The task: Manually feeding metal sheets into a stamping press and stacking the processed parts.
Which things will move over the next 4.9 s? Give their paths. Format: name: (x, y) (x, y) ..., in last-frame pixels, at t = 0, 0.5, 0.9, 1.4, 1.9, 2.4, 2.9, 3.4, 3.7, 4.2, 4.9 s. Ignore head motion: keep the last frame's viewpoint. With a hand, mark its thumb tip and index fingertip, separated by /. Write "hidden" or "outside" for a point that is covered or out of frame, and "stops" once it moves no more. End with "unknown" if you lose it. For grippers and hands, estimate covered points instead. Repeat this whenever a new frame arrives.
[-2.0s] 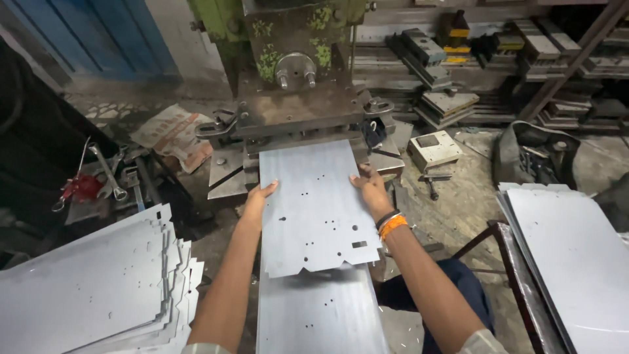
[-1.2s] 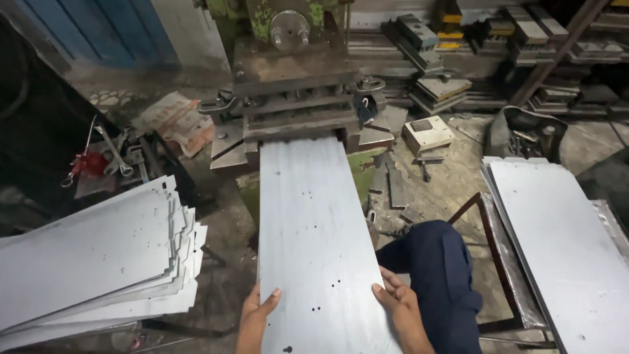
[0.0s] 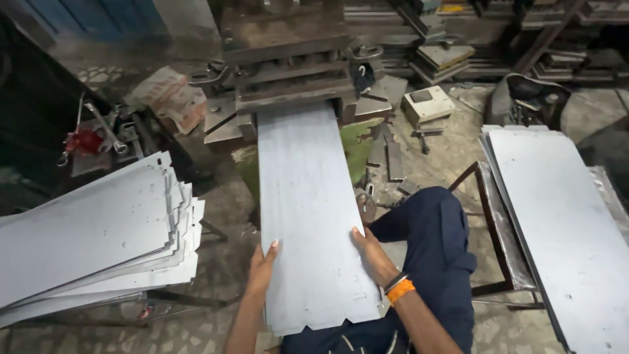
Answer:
stack of punched metal sheets: (312, 211) (310, 213) (313, 214) (315, 212) (357, 216) (363, 215) (362, 216) (356, 216) (357, 214) (374, 223) (587, 258)
left hand: (275, 246)/(273, 242) (272, 238)/(268, 236) (279, 239)/(275, 240) (279, 255)/(284, 259) (348, 265)/(357, 270) (298, 221)/(313, 242) (289, 159)/(285, 166) (289, 153)/(288, 167) (291, 153)/(291, 167) (286, 175)/(291, 178) (488, 168)/(464, 186)
right hand: (355, 230)/(355, 228) (360, 217)/(350, 211) (347, 221)/(353, 221) (363, 232)/(361, 241) (418, 212)/(429, 209) (423, 220)/(432, 221) (419, 220)/(427, 230) (370, 168)/(381, 179) (383, 169)/(390, 187) (396, 175)/(409, 197) (617, 222)/(609, 252)

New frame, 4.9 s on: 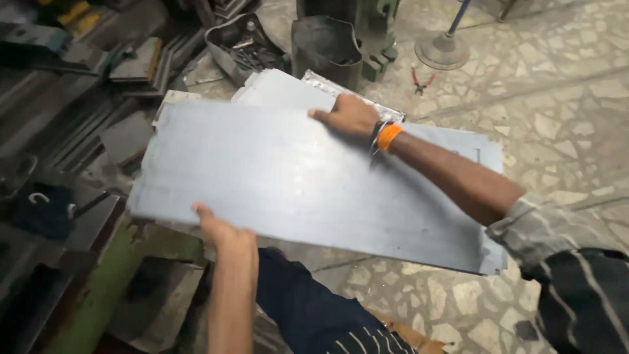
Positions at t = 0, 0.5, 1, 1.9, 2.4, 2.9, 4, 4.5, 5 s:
stack of punched metal sheets: (314, 182) (341, 141) (343, 131) (350, 123) (302, 98) stops
punched grey metal sheet: outside outside outside outside outside outside outside (143, 348) (127, 308)
left hand: (191, 193)/(212, 208) (258, 125)/(243, 153) (303, 137)/(269, 145) (286, 151)/(249, 154) (146, 289)/(146, 287) outside outside outside outside
right hand: (313, 114)/(336, 131) (357, 79)/(371, 71) (363, 102)/(380, 89) (344, 112)/(347, 92) (148, 264)/(163, 267) outside outside (149, 302)/(135, 288) (97, 244)/(111, 229)

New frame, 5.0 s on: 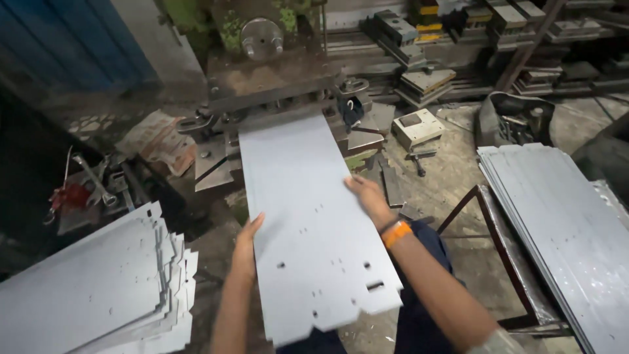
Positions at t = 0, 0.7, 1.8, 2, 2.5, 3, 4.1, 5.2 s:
punched grey metal sheet: (310, 221) (294, 186) (300, 190) (301, 189) (301, 238) (309, 275) (309, 288) (309, 288)
punched grey metal sheet: (74, 290) (74, 290) (74, 290) (74, 290) (74, 290) (74, 290) (8, 335) (238, 264)
left hand: (255, 220)/(255, 213) (256, 171)/(252, 168) (262, 170)/(257, 170) (261, 169)/(258, 170) (266, 268)/(263, 255) (276, 309)/(274, 294) (146, 285)/(110, 289) (209, 312)/(207, 297)
right hand: (347, 179)/(353, 176) (325, 144)/(326, 139) (325, 147)/(327, 141) (325, 145)/(330, 140) (347, 239)/(349, 222) (357, 277)/(355, 260) (193, 271)/(207, 257) (286, 262)/(289, 236)

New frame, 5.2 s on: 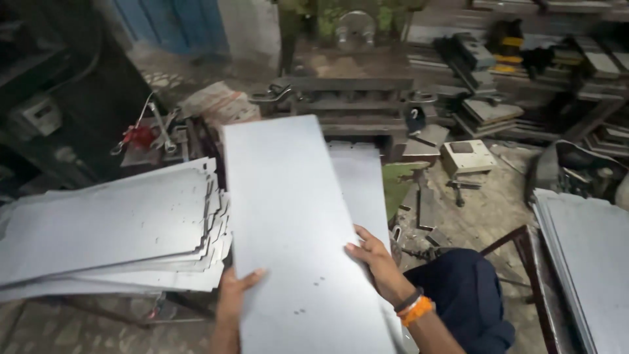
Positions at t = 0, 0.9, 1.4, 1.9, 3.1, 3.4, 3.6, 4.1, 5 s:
punched grey metal sheet: (295, 241) (358, 193) (359, 184) (359, 181) (355, 184) (363, 229) (366, 260) (353, 274) (353, 274)
punched grey metal sheet: hidden hidden hidden hidden (143, 229) (143, 229) (143, 229) (143, 229) (139, 253)
left hand: (258, 277)/(256, 264) (326, 167)/(317, 159) (323, 157)/(316, 153) (325, 155)/(317, 151) (328, 155)/(315, 154) (318, 248)/(315, 237) (322, 295)/(318, 283) (265, 258)/(261, 235) (127, 285)/(133, 289)
right hand: (348, 250)/(350, 228) (394, 162)/(397, 155) (393, 150)/(394, 144) (391, 150)/(393, 144) (390, 152)/(401, 148) (408, 241)/(404, 224) (419, 291)/(417, 269) (397, 250)/(406, 231) (240, 243)/(244, 242)

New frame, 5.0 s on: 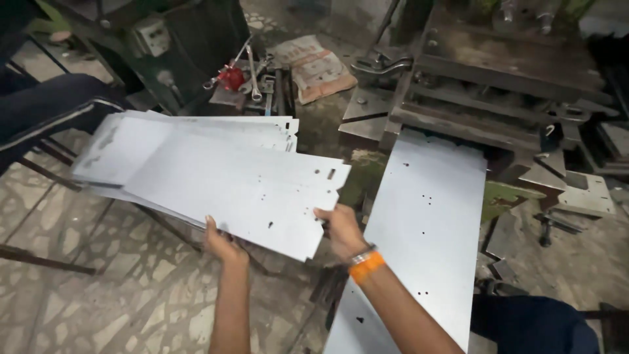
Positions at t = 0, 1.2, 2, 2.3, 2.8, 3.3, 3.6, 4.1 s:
punched grey metal sheet: (231, 195) (496, 265) (463, 186) (460, 185) (457, 187) (458, 182) (454, 184) (451, 184)
left hand: (205, 213)/(206, 217) (409, 231)/(411, 231) (419, 143)/(408, 134) (419, 143)/(409, 134) (420, 143)/(410, 134) (423, 141)/(409, 136) (422, 140)/(405, 134) (426, 140)/(411, 134)
right hand: (313, 210)/(316, 209) (518, 271)/(517, 249) (497, 157)/(502, 148) (496, 157)/(503, 149) (498, 159)/(503, 153) (497, 157)/(501, 157) (495, 158)/(499, 158) (491, 156)/(496, 155)

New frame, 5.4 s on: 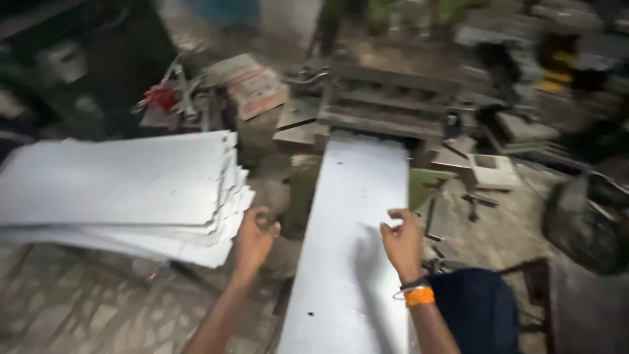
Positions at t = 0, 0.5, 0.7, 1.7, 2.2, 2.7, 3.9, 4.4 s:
punched grey metal sheet: (113, 182) (104, 178) (119, 172) (243, 226) (390, 239) (383, 200) (384, 179) (386, 178)
left hand: (276, 225)/(264, 210) (216, 185)/(190, 175) (251, 197)/(228, 182) (193, 259)/(194, 237) (340, 244)/(341, 227) (347, 182)/(338, 166) (349, 151)/(338, 148) (349, 150)/(338, 147)
right hand: (382, 226)/(389, 214) (255, 205)/(258, 200) (262, 198)/(270, 201) (370, 217)/(334, 228) (436, 246)/(432, 230) (421, 185)/(425, 180) (419, 160)/(424, 156) (416, 156)/(421, 152)

